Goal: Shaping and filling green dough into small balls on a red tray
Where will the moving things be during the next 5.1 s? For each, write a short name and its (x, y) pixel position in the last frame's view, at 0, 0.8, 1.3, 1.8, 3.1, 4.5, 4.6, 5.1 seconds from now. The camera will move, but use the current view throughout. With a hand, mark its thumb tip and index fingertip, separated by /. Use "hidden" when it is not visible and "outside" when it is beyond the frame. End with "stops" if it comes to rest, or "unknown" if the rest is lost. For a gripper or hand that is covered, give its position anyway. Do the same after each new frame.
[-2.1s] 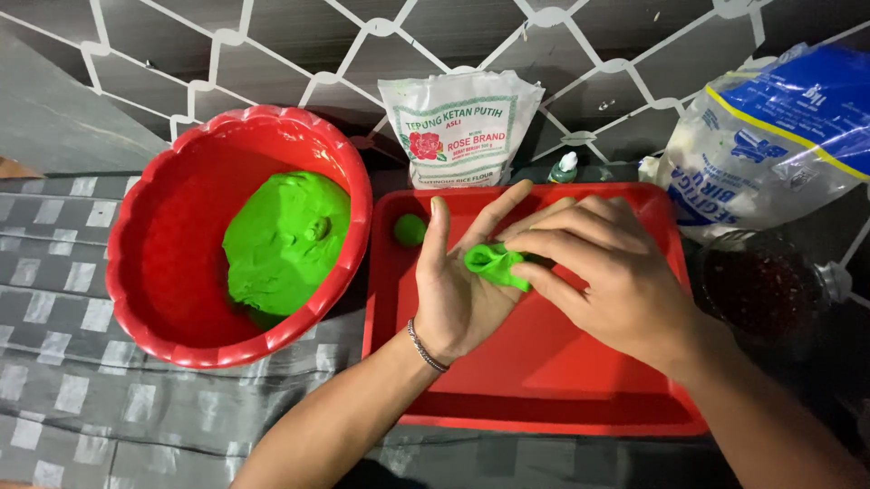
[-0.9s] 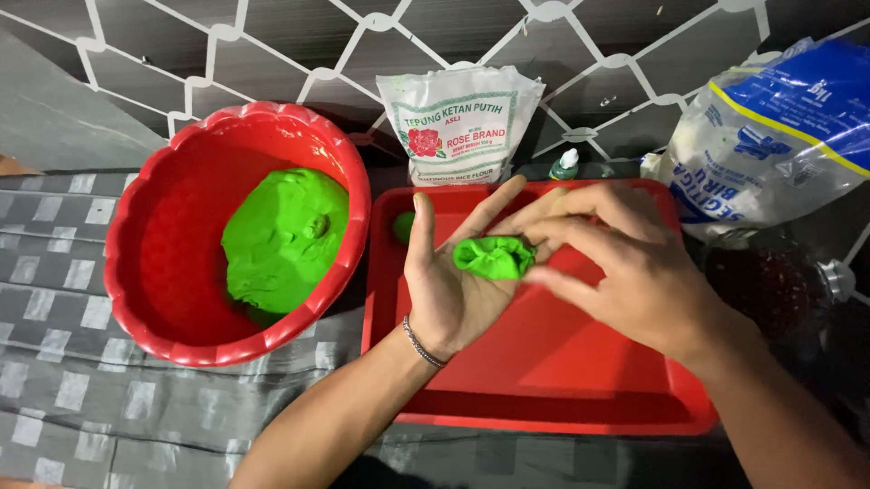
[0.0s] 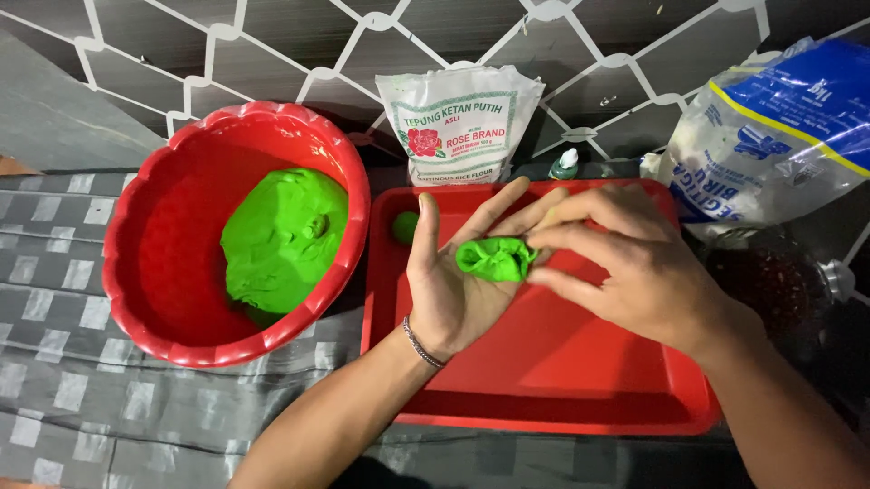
small green dough piece: (493, 259) (487, 253) (490, 253) (492, 257) (502, 260) (511, 269) (508, 271) (516, 277)
left hand: (426, 196)/(531, 180) (425, 190)/(523, 182) (422, 190)/(524, 181) (430, 192)/(531, 184) (437, 197)/(539, 186) (448, 207)/(548, 198) (452, 209)/(552, 198) (462, 218)/(559, 212)
right hand: (534, 276)/(532, 239) (520, 254)/(518, 240) (521, 270)/(525, 225) (530, 261)/(531, 252) (529, 285)/(531, 239) (518, 292)/(534, 246) (531, 266)/(520, 261) (521, 284)/(522, 284)

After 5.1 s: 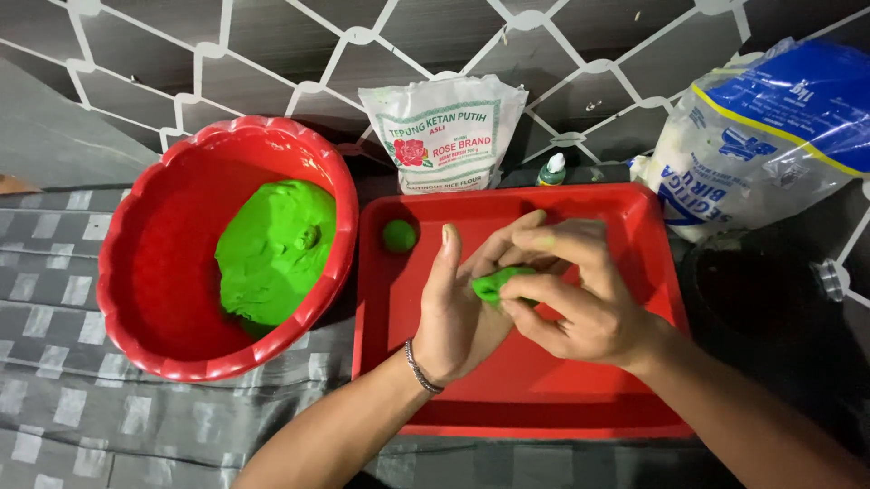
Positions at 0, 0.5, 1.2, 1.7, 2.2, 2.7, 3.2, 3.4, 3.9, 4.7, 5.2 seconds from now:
small green dough piece: (502, 285) (510, 294) (515, 304) (517, 278) (517, 287) (540, 258) (533, 252) (531, 253) (531, 264) (512, 254) (514, 249)
left hand: (446, 229)/(543, 219) (452, 232)/(549, 220) (459, 236)/(560, 234) (461, 231)/(565, 232) (459, 229)/(565, 242) (552, 282)/(552, 258) (531, 275)/(537, 253) (544, 279)/(540, 256) (546, 281)/(539, 233) (535, 274)/(534, 218) (528, 274)/(533, 219)
right hand: (508, 293)/(508, 292) (507, 294)/(505, 286) (493, 316)/(495, 291) (498, 296)/(491, 293) (489, 314)/(492, 302) (530, 233)/(529, 210) (511, 257)/(512, 227) (519, 256)/(518, 226) (499, 291)/(512, 205) (518, 255)/(515, 242) (527, 251)/(523, 244)

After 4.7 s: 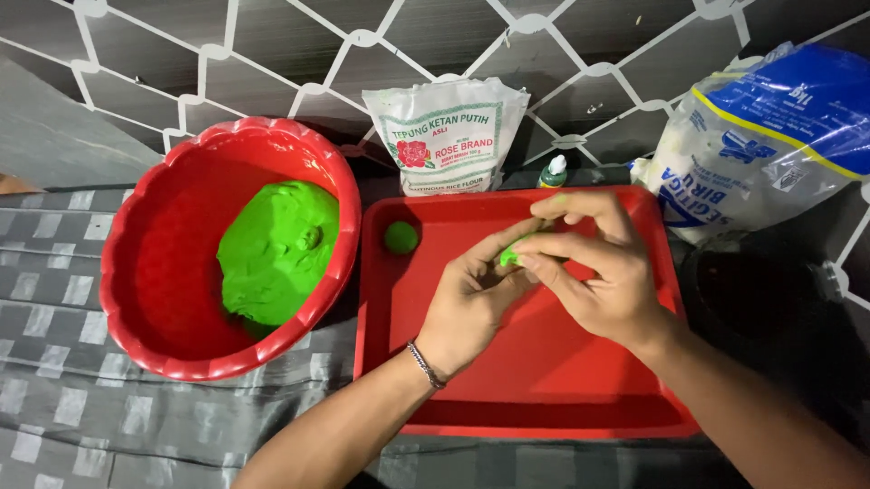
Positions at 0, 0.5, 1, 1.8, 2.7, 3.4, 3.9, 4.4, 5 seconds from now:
small green dough piece: (514, 255) (516, 250) (513, 244) (508, 239) (507, 231) (501, 226) (505, 224) (524, 223) (519, 244)
left hand: (536, 275)/(536, 219) (530, 275)/(535, 221) (521, 267)/(525, 215) (506, 257)/(517, 213) (495, 240)/(508, 223) (496, 246)/(499, 210) (488, 242)/(501, 202) (498, 239)/(512, 203) (523, 251)/(514, 221)
right hand: (520, 256)/(517, 243) (530, 252)/(525, 245) (535, 245)/(531, 236) (543, 236)/(537, 226) (549, 238)/(553, 213) (558, 225)/(554, 201) (549, 229)/(553, 199) (558, 212)/(556, 198) (533, 244)/(532, 229)

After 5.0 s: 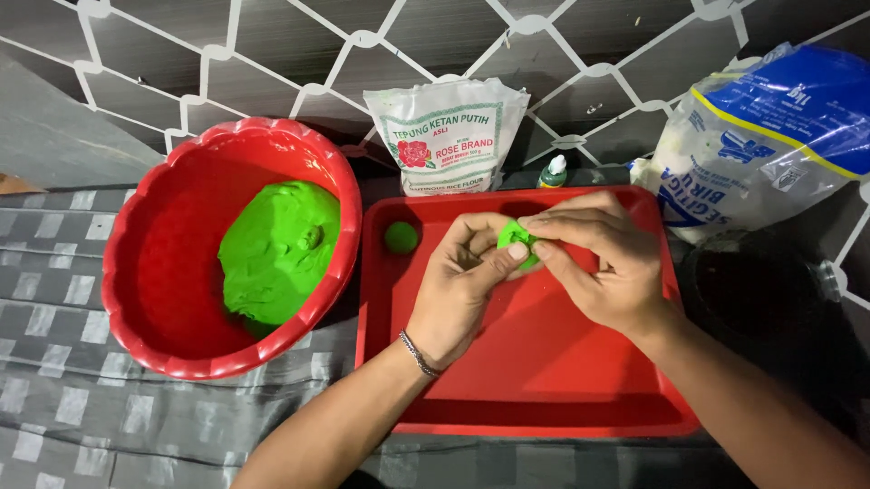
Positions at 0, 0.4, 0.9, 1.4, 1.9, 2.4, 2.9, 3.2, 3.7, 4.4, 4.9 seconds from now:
small green dough piece: (518, 243) (528, 245) (527, 254) (540, 254) (537, 251) (526, 244) (521, 242) (518, 245) (527, 248) (516, 247) (506, 253)
left hand: (522, 249)/(513, 219) (511, 240)/(526, 215) (510, 243)/(522, 220) (520, 252)/(531, 237) (537, 273)/(523, 252) (527, 263)/(519, 233) (518, 256)/(526, 219) (514, 253)/(521, 209) (516, 255)/(527, 223) (507, 238)/(520, 214) (482, 228)/(496, 229)
right hand: (531, 243)/(530, 227) (546, 228)/(546, 208) (530, 247)/(542, 213) (544, 241)/(528, 211) (529, 263)/(555, 175) (540, 242)/(549, 176) (538, 240)/(578, 176) (534, 241)/(541, 203) (546, 229)/(557, 211) (560, 223)/(549, 208) (526, 271)/(515, 231)

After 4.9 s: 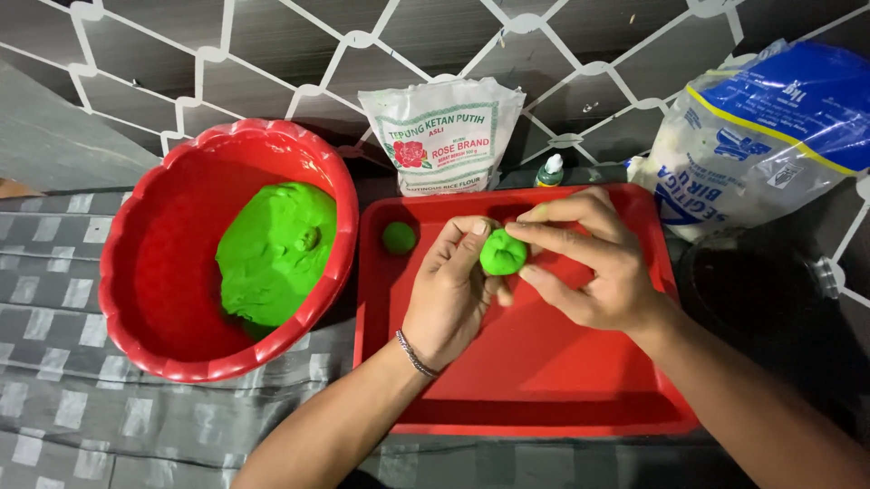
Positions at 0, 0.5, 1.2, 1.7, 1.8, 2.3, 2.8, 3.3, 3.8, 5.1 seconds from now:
small green dough piece: (503, 253) (507, 242) (512, 244) (513, 243) (516, 243) (517, 241) (509, 229) (512, 238) (525, 247) (522, 249)
left hand: (479, 227)/(493, 229) (506, 239)/(510, 213) (493, 235)/(514, 213) (502, 240)/(516, 209) (503, 240)/(518, 208) (499, 245)/(508, 206) (492, 239)/(505, 200) (505, 241)/(509, 203) (525, 251)/(527, 218) (499, 245)/(511, 227)
right hand: (523, 270)/(511, 231) (522, 255)/(516, 224) (540, 237)/(547, 208) (542, 240)/(561, 189) (534, 243)/(560, 180) (510, 265)/(550, 194) (536, 229)/(570, 182) (531, 236)/(555, 184) (541, 233)/(561, 186) (531, 233)/(539, 193)

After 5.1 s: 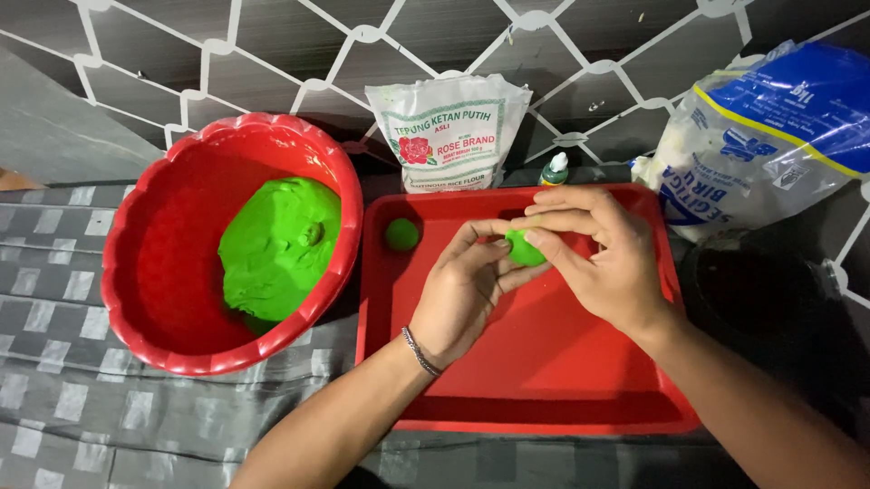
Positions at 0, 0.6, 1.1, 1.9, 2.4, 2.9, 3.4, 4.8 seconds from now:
small green dough piece: (526, 247) (537, 248) (532, 256) (527, 248) (545, 254) (553, 268) (535, 255) (527, 239)
left hand: (502, 243)/(515, 225) (516, 245)/(526, 230) (515, 241)/(527, 229) (509, 245)/(522, 211) (521, 248)/(545, 229) (527, 262)/(549, 230) (522, 249)/(532, 225) (509, 249)/(523, 221)
right hand: (535, 232)/(544, 191) (533, 233)/(552, 170) (542, 240)/(551, 203) (542, 233)/(557, 199) (549, 223)/(556, 181) (553, 230)/(560, 189) (539, 242)/(549, 198) (550, 232)/(564, 174)

